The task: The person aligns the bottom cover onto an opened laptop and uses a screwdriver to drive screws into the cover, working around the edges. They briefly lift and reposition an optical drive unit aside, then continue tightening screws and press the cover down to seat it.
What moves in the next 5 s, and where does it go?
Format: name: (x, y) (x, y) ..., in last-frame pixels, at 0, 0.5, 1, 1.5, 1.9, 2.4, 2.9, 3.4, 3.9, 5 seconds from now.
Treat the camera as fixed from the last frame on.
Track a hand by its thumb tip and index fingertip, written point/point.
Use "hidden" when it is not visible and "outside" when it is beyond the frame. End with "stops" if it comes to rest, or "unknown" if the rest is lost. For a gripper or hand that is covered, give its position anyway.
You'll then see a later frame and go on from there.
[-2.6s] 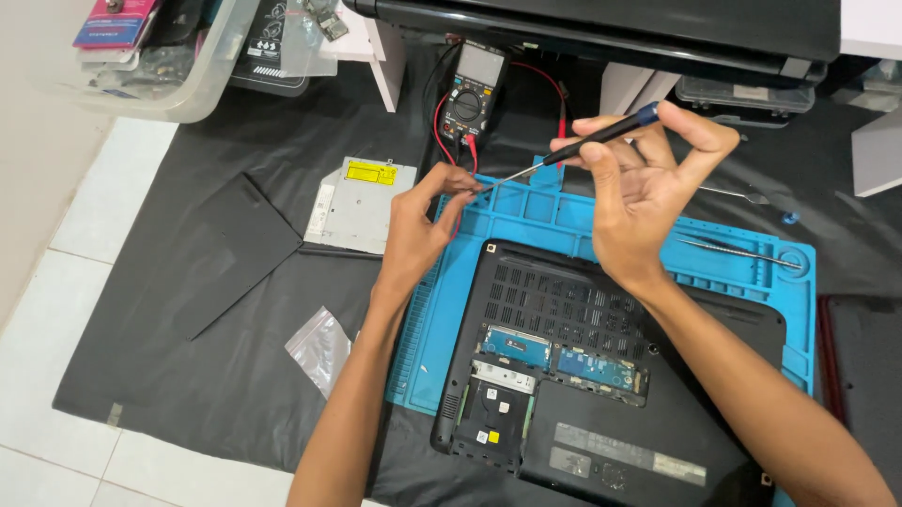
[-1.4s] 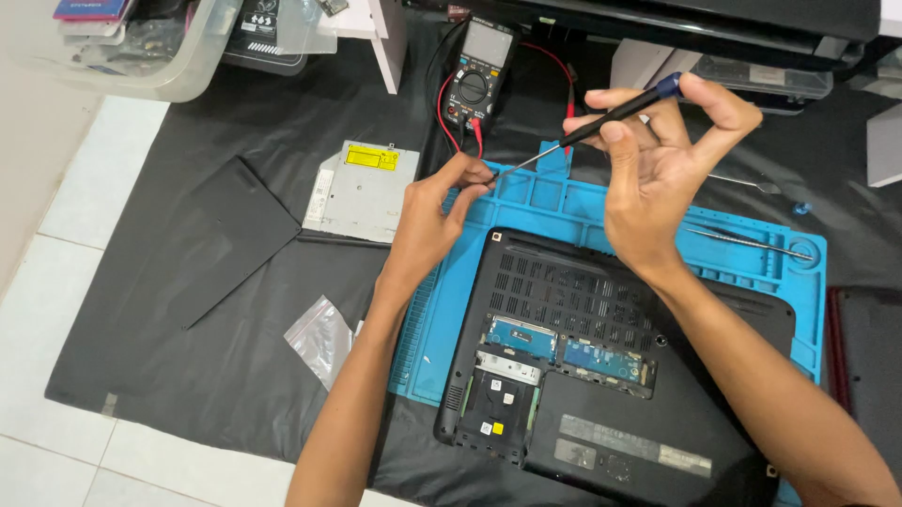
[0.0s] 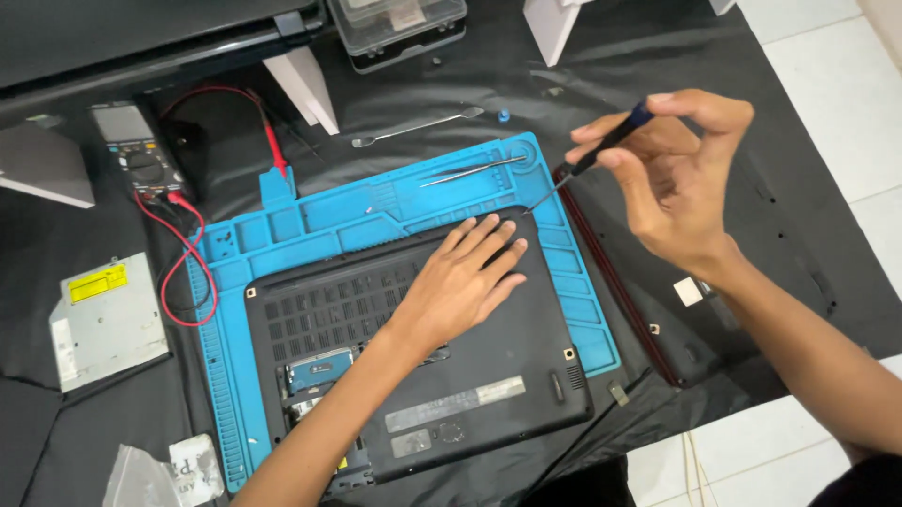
black screwdriver with blue cap: (598, 152) (567, 153) (564, 152) (568, 149) (565, 148) (563, 154) (561, 157) (558, 149) (558, 155) (569, 156)
right hand: (609, 147)/(660, 107) (560, 173)/(611, 120) (556, 163)/(596, 114) (570, 156)/(605, 108) (574, 161)/(605, 121) (574, 164)/(607, 121) (572, 165)/(600, 125) (572, 155)/(604, 112) (574, 156)/(606, 110) (579, 159)/(612, 112)

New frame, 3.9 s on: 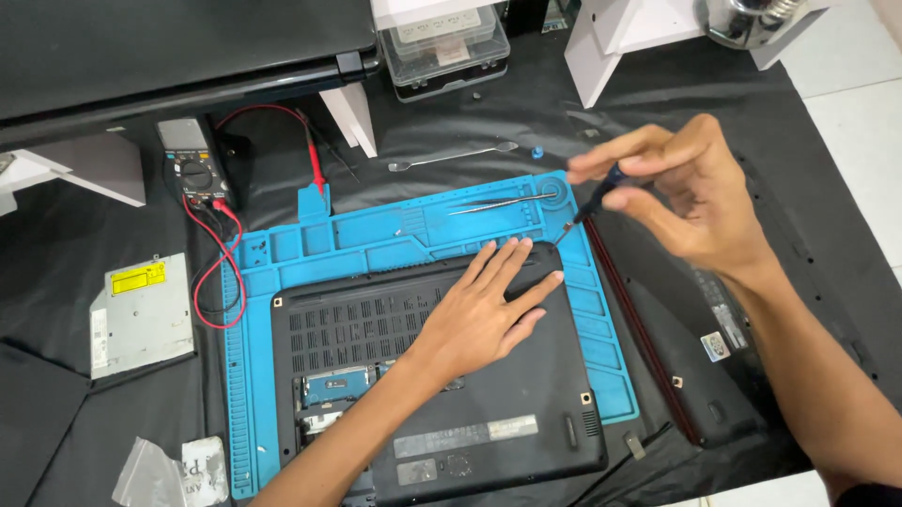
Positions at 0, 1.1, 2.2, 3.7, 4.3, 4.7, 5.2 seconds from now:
black screwdriver with blue cap: (595, 199) (606, 200) (606, 189) (608, 194) (608, 199) (604, 191) (484, 229)
left hand: (541, 316)/(560, 272) (541, 315)/(559, 274) (541, 315)/(559, 274) (374, 253)/(387, 236) (339, 226)/(333, 221) (277, 244)/(301, 223) (266, 341)/(255, 320)
right hand: (611, 200)/(647, 160) (616, 203)/(654, 161) (610, 189)/(651, 148) (618, 192)/(617, 189) (618, 189)/(619, 176) (610, 192)/(598, 196) (476, 242)/(463, 216)

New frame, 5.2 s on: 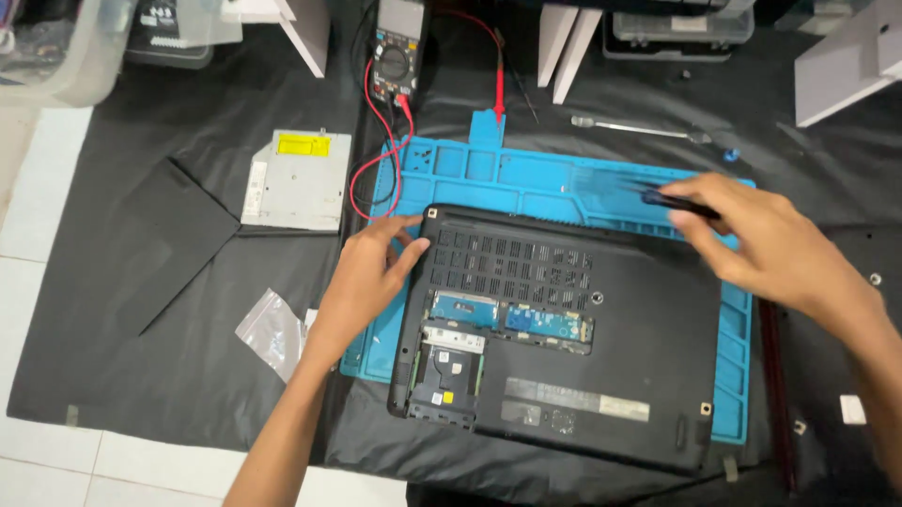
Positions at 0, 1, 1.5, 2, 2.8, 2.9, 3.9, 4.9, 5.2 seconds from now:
black screwdriver with blue cap: (698, 208) (619, 231) (599, 218) (586, 215) (567, 209) (564, 213) (633, 177) (737, 361) (688, 425)
black laptop with open bottom bays: (561, 335) (569, 340) (566, 338) (566, 341) (569, 340) (569, 344) (611, 306) (577, 294) (597, 284)
left hand: (424, 242)/(417, 219) (446, 321)/(405, 264) (416, 334)/(408, 272) (430, 334)/(397, 284) (425, 344)/(414, 285) (425, 342)/(409, 281) (424, 327)/(433, 308) (560, 176)/(554, 165) (632, 181)/(618, 155)
right hand: (682, 218)/(675, 186) (586, 254)/(611, 225) (561, 246)/(596, 218) (549, 248)/(593, 230) (537, 255)/(586, 233) (537, 255)/(585, 234) (603, 209)/(631, 202) (701, 352)/(689, 370) (669, 380)/(628, 411)

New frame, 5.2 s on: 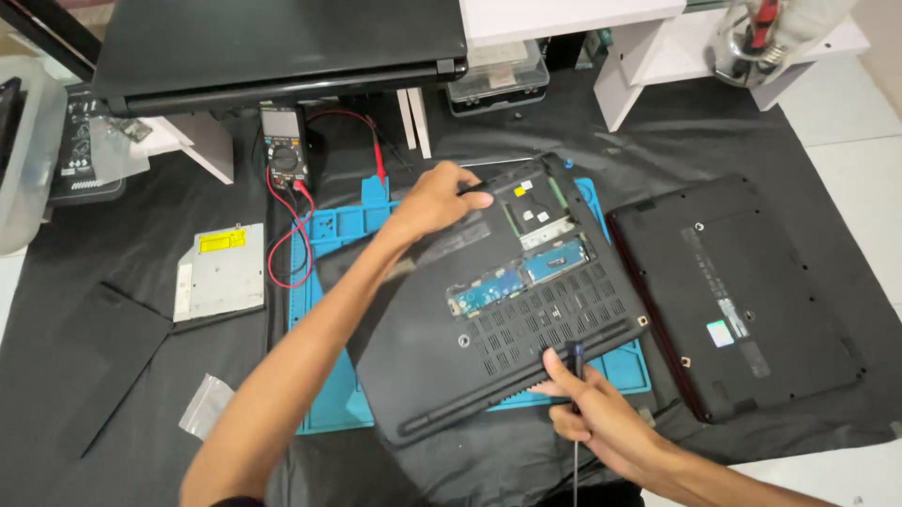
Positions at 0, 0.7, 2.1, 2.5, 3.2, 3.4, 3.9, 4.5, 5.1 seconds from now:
black screwdriver with blue cap: (576, 387) (610, 393) (491, 131) (480, 138) stops
silver optical drive with yellow label: (221, 272) (221, 272) (221, 272) (201, 273) (204, 279) (207, 272) (199, 263) (71, 340) (160, 309)
left hand: (487, 202)/(474, 184) (490, 202)/(483, 184) (211, 263)/(184, 255) (224, 277)/(131, 272) (242, 285)/(139, 272) (221, 289)/(127, 243) (147, 273)/(129, 269) outside (62, 361)/(73, 328)
right hand: (552, 353)/(534, 393) (578, 352)/(551, 383) (495, 88)/(501, 151) (406, 247)/(403, 228) unknown

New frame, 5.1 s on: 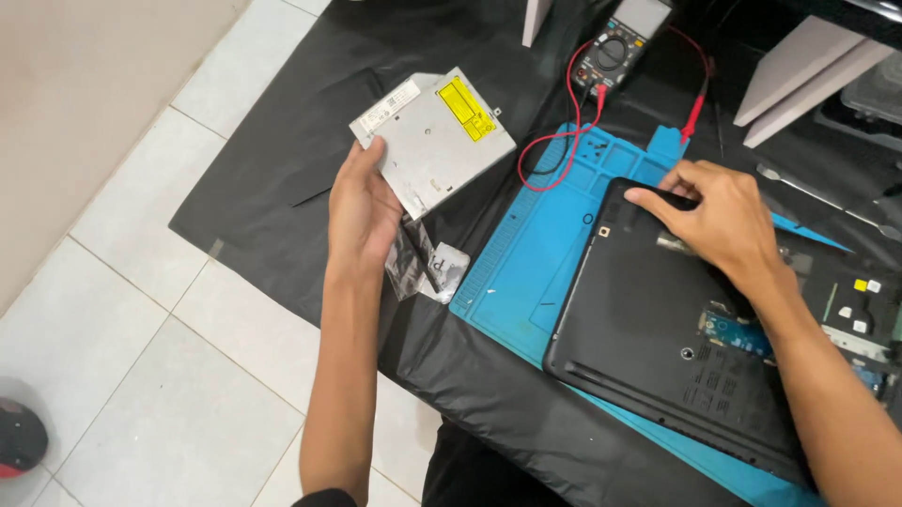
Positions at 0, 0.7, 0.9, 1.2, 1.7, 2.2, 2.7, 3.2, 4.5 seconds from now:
silver optical drive with yellow label: (434, 141) (572, 201) (580, 207) (632, 183) (680, 172) (671, 176) (656, 186) (654, 186) (643, 178)
thin black optical drive bezel: (420, 253) (407, 226) (404, 219) (534, 141) (598, 141) (600, 163) (600, 166) (600, 167) (581, 157)
left hand: (378, 141)/(392, 117) (429, 196)/(406, 199) (413, 229)/(394, 232) (530, 152)/(524, 145) (596, 139)/(616, 114) (595, 165)/(602, 148) (594, 164)/(599, 144) (592, 166)/(597, 146) (578, 152)/(582, 136)
right hand: (631, 197)/(668, 188) (615, 203)/(605, 175) (630, 202)/(615, 175) (682, 184)/(668, 155) (729, 181)/(723, 147) (717, 183)/(714, 150) (706, 190)/(701, 160) (705, 191)/(700, 158) (691, 196)/(696, 161)

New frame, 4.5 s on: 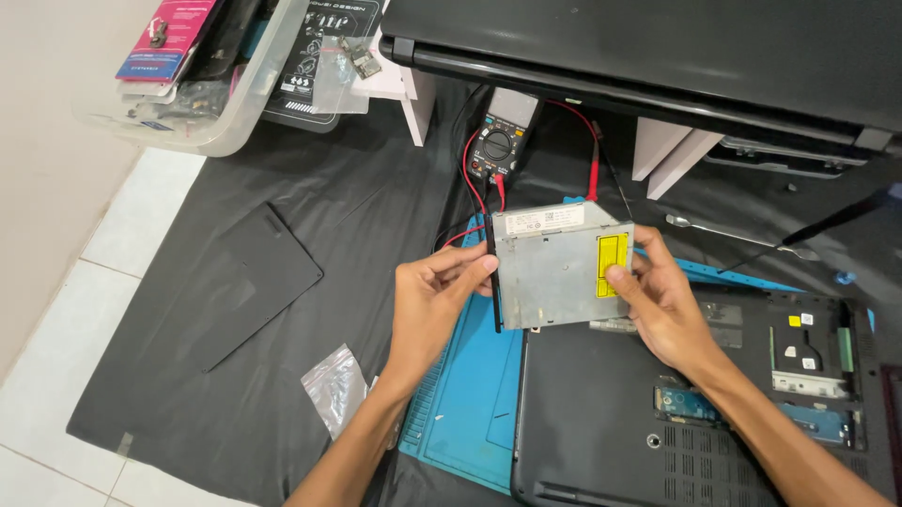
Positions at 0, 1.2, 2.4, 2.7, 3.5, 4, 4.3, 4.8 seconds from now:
silver optical drive with yellow label: (562, 266) (582, 244) (596, 239) (601, 231) (593, 238) (596, 230) (592, 234) (589, 241)
thin black optical drive bezel: (493, 273) (515, 243) (531, 237) (540, 227) (543, 233) (545, 223) (531, 226) (526, 235)
left hand: (491, 264)/(492, 244) (514, 289)/(507, 226) (521, 295)/(525, 220) (523, 286)/(528, 240) (538, 308)/(553, 279) (534, 295)/(533, 272) (520, 281)/(516, 273) (520, 276)/(518, 232)
right hand: (612, 272)/(607, 236) (630, 257)/(627, 222) (642, 251)/(637, 221) (647, 246)/(637, 216) (643, 242)/(619, 224) (647, 243)/(630, 219) (642, 247)/(638, 223) (635, 251)/(629, 224)

